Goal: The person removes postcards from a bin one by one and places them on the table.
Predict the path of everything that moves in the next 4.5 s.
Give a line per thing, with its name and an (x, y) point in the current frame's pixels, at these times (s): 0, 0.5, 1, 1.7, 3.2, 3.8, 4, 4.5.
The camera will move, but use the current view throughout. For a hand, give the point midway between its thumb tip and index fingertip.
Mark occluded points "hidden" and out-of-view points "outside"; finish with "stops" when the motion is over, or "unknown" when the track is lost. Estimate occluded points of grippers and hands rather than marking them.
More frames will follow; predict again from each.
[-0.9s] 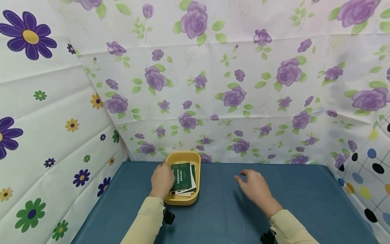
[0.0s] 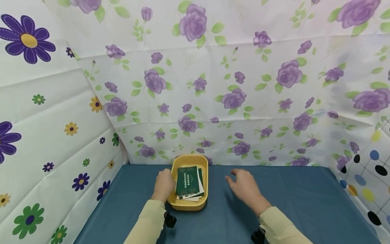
green postcard with two lines of small text: (188, 181) (191, 181) (190, 181) (189, 181) (192, 184) (198, 176) (203, 171) (227, 163)
right hand: (224, 174) (205, 170) (191, 175) (186, 182) (196, 174) (201, 170) (207, 167) (231, 161)

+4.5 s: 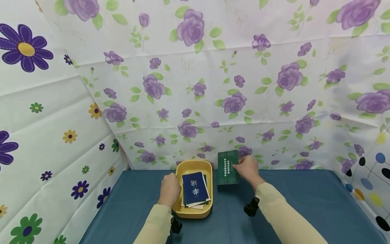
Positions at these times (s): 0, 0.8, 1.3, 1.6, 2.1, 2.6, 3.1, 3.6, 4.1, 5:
green postcard with two lines of small text: (229, 167) (234, 182) (231, 186) (231, 189) (233, 193) (235, 196) stops
right hand: (233, 165) (239, 177) (235, 182) (234, 185) (236, 189) (238, 193) (236, 192) (205, 177) (191, 192) (194, 195)

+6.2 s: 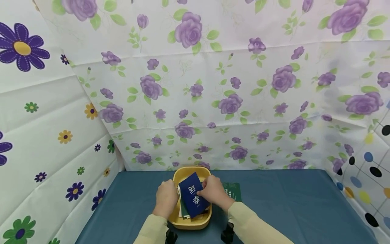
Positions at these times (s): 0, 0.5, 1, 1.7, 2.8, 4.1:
blue postcard with white characters: (194, 195) (217, 174) (247, 173) (256, 188) (255, 198) (255, 199)
right hand: (199, 189) (224, 173) (250, 173) (261, 186) (260, 196) (259, 200)

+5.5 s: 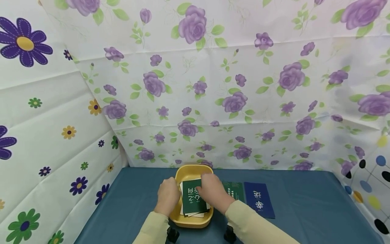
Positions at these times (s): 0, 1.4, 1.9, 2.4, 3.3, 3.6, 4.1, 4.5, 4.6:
green postcard with large white characters: (194, 197) (191, 195) (192, 196) (197, 194) (230, 177) (244, 175) (265, 177) (275, 184) (278, 187)
right hand: (196, 183) (190, 199) (196, 191) (200, 191) (236, 175) (247, 174) (266, 179) (280, 185) (283, 188)

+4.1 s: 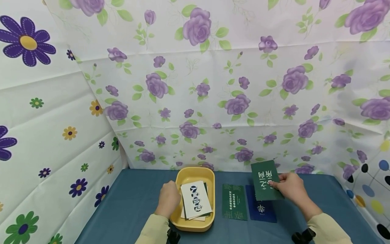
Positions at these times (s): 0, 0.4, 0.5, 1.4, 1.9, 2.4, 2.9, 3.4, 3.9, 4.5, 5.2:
green postcard with large white characters: (267, 180) (277, 188) (280, 191) (285, 197) (277, 199) (275, 202) stops
right hand: (268, 182) (282, 188) (285, 191) (289, 197) (281, 198) (279, 203) (275, 205) (260, 190) (211, 180) (191, 195) (190, 201)

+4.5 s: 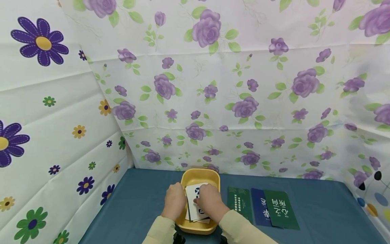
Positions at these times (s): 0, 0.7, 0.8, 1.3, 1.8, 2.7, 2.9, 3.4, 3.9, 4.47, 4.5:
white postcard with blue circle lettering: (197, 201) (197, 200) (197, 200) (197, 198) (198, 200) (202, 190) (206, 187) (226, 182) (240, 180) (270, 184) (273, 185)
right hand: (195, 197) (195, 203) (195, 203) (196, 201) (203, 194) (206, 185) (210, 181) (229, 177) (244, 174) (275, 181) (277, 182)

